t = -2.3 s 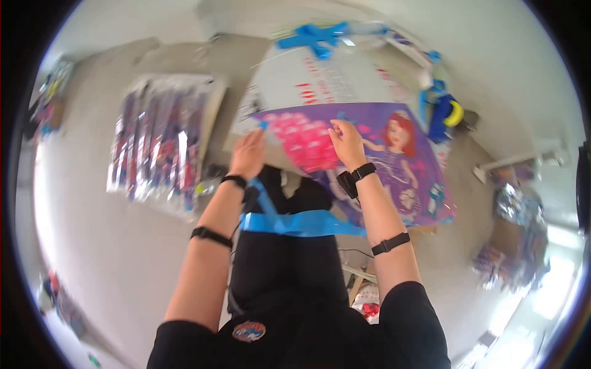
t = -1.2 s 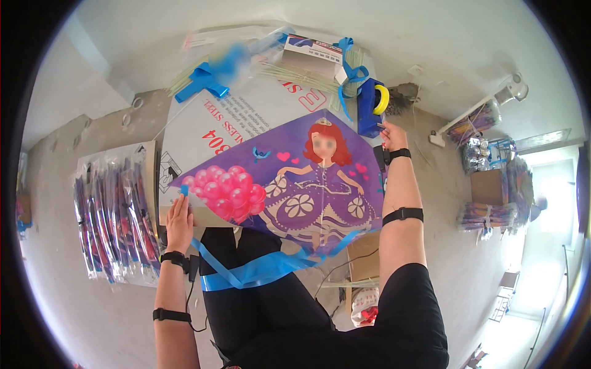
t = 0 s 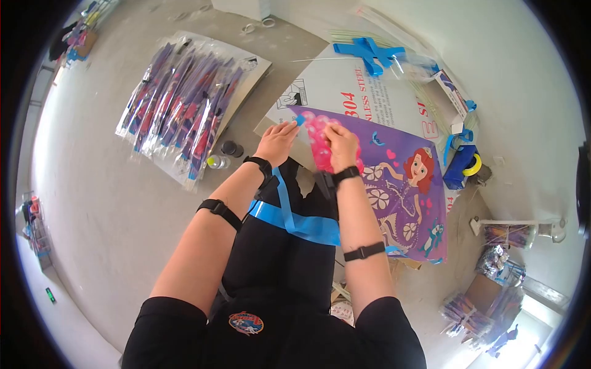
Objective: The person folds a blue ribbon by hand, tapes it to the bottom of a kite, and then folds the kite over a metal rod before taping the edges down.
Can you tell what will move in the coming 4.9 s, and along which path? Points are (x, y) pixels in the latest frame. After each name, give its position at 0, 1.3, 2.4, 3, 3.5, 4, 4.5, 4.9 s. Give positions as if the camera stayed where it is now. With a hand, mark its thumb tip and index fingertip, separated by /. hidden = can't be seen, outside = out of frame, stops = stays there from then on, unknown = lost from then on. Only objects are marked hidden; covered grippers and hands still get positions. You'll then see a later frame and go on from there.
purple princess kite: (388, 175) (388, 175) (388, 175) (388, 175) (383, 186) (383, 189) (414, 211) (452, 221)
short blue ribbon: (283, 194) (283, 201) (283, 201) (280, 197) (276, 191) (284, 194) (314, 241) (323, 228)
left hand: (290, 141)/(297, 128) (287, 143)/(299, 126) (289, 144)/(297, 127) (289, 143)/(296, 127) (291, 141)/(296, 128) (296, 161)/(301, 137) (365, 199)/(376, 182) (480, 216)/(483, 197)
right hand: (326, 127)/(325, 124) (305, 117)/(310, 118) (304, 119)/(314, 124) (302, 114)/(310, 124) (388, 189)/(408, 188) (394, 206)/(399, 204) (423, 220)/(426, 218) (446, 273)/(457, 274)

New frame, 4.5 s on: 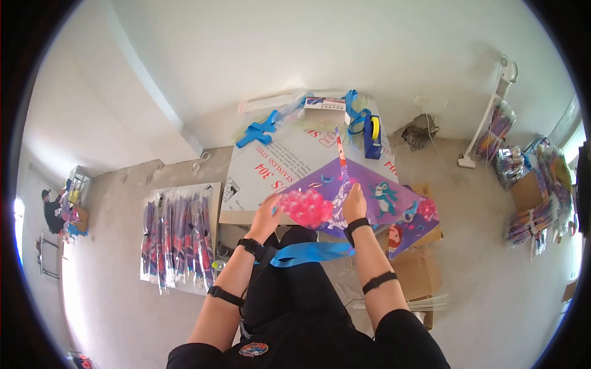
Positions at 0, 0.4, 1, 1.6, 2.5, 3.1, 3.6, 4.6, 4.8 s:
purple princess kite: (342, 194) (351, 170) (334, 185) (264, 208) (252, 222) (258, 206) (239, 187) (234, 174) (243, 163)
long wide blue ribbon: (309, 252) (309, 252) (309, 252) (309, 252) (309, 252) (309, 252) (287, 231) (431, 191) (434, 168)
short blue ribbon: (277, 258) (276, 246) stops
left hand: (280, 208)/(279, 194) (329, 144)/(329, 135) (296, 95)/(302, 95) (207, 138)/(206, 136) (184, 140)/(189, 141) (246, 192)/(255, 182) (202, 159)/(206, 155) (177, 144)/(178, 142) (207, 124)/(205, 123)
right hand: (351, 193)/(353, 190) (370, 200)/(376, 191) (379, 229)/(380, 217) (328, 241)/(327, 229) (306, 227)/(306, 223) (286, 203)/(283, 199) (304, 225)/(310, 201) (463, 168)/(457, 160) (441, 157)/(437, 154)

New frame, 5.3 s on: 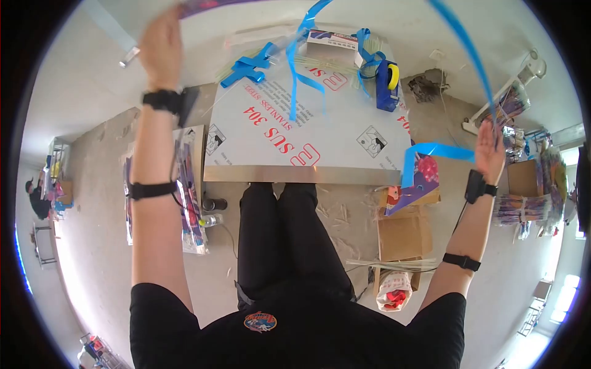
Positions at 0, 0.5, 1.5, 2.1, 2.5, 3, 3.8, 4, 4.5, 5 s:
purple princess kite: (217, 4) (291, 109) (287, 119) stops
long wide blue ribbon: (480, 88) (439, 150) (384, 152) stops
short blue ribbon: (294, 69) (315, 61) stops
left hand: (175, 17)/(177, 7) (261, 140)/(265, 136) (264, 156)/(268, 148) (251, 149)/(249, 135) (247, 151)/(242, 136) (241, 148)/(235, 135) (241, 148)/(234, 135) (242, 148)/(236, 135) (290, 149)/(287, 133) (289, 149)/(287, 133)
right hand: (502, 135)/(494, 124) (480, 145)/(475, 143) (327, 164)/(326, 146) (315, 167)/(316, 149) (318, 166)/(320, 147) (318, 166)/(318, 146) (319, 165)/(320, 147) (320, 165)/(321, 146) (321, 165)/(323, 147) (391, 167)/(394, 168)

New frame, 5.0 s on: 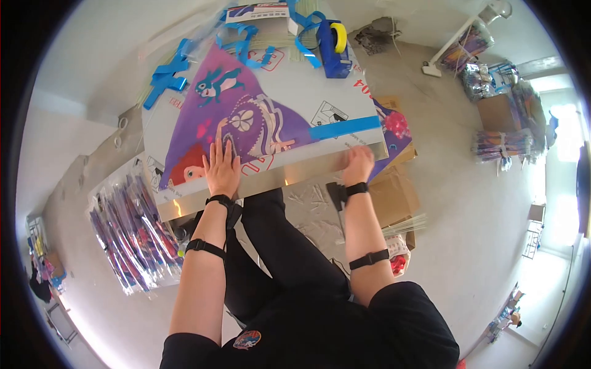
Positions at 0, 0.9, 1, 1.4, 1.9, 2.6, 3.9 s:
long wide blue ribbon: (346, 127) (362, 123) (359, 124) (311, 114) (264, 132) (268, 131) (278, 142)
left hand: (236, 158)/(227, 141) (236, 158)/(226, 140) (236, 158)/(226, 141) (235, 157)/(224, 140) (233, 163)/(216, 144) (224, 160)/(217, 143) (224, 160)/(219, 144)
right hand: (358, 144)/(362, 142) (395, 114)/(390, 114) (395, 115)/(389, 112) (260, 120)/(263, 109) (208, 152)/(207, 135) (253, 121)/(255, 109) (317, 121)/(311, 119)

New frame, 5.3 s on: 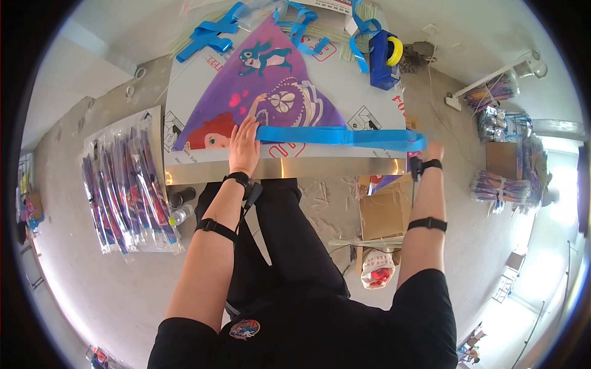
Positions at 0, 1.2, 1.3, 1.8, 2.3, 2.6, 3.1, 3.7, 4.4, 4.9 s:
long wide blue ribbon: (342, 137) (315, 133) (316, 132) (317, 133) (316, 135) (310, 134) stops
right hand: (425, 139)/(430, 137) (339, 136)/(333, 122) (339, 137)/(333, 122) (341, 135)/(336, 120) (341, 137)/(332, 121) (340, 137)/(331, 121) (342, 137)/(332, 121) (370, 131)/(365, 121) (382, 127)/(379, 115) (280, 126)/(279, 122)

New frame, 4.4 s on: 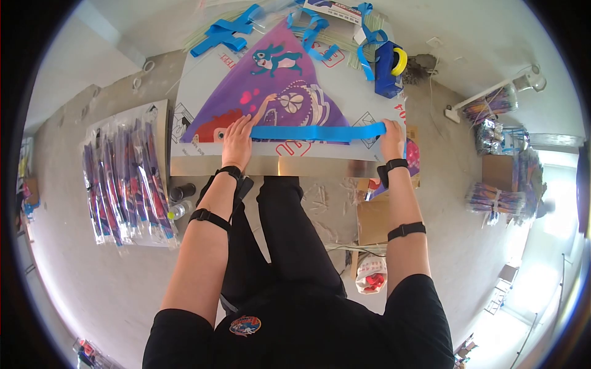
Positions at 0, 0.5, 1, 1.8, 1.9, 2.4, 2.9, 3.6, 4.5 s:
long wide blue ribbon: (319, 134) (317, 134) (308, 130) (310, 129) (310, 129) (311, 128) (302, 128) (296, 128) (303, 130)
right hand: (384, 133)/(382, 121) (290, 125)/(289, 120) (271, 126)/(270, 119) (279, 129)/(274, 111) (278, 127)/(274, 112) (285, 130)/(282, 109) (321, 142)/(327, 130) (331, 141)/(334, 133) (350, 144)/(356, 137)

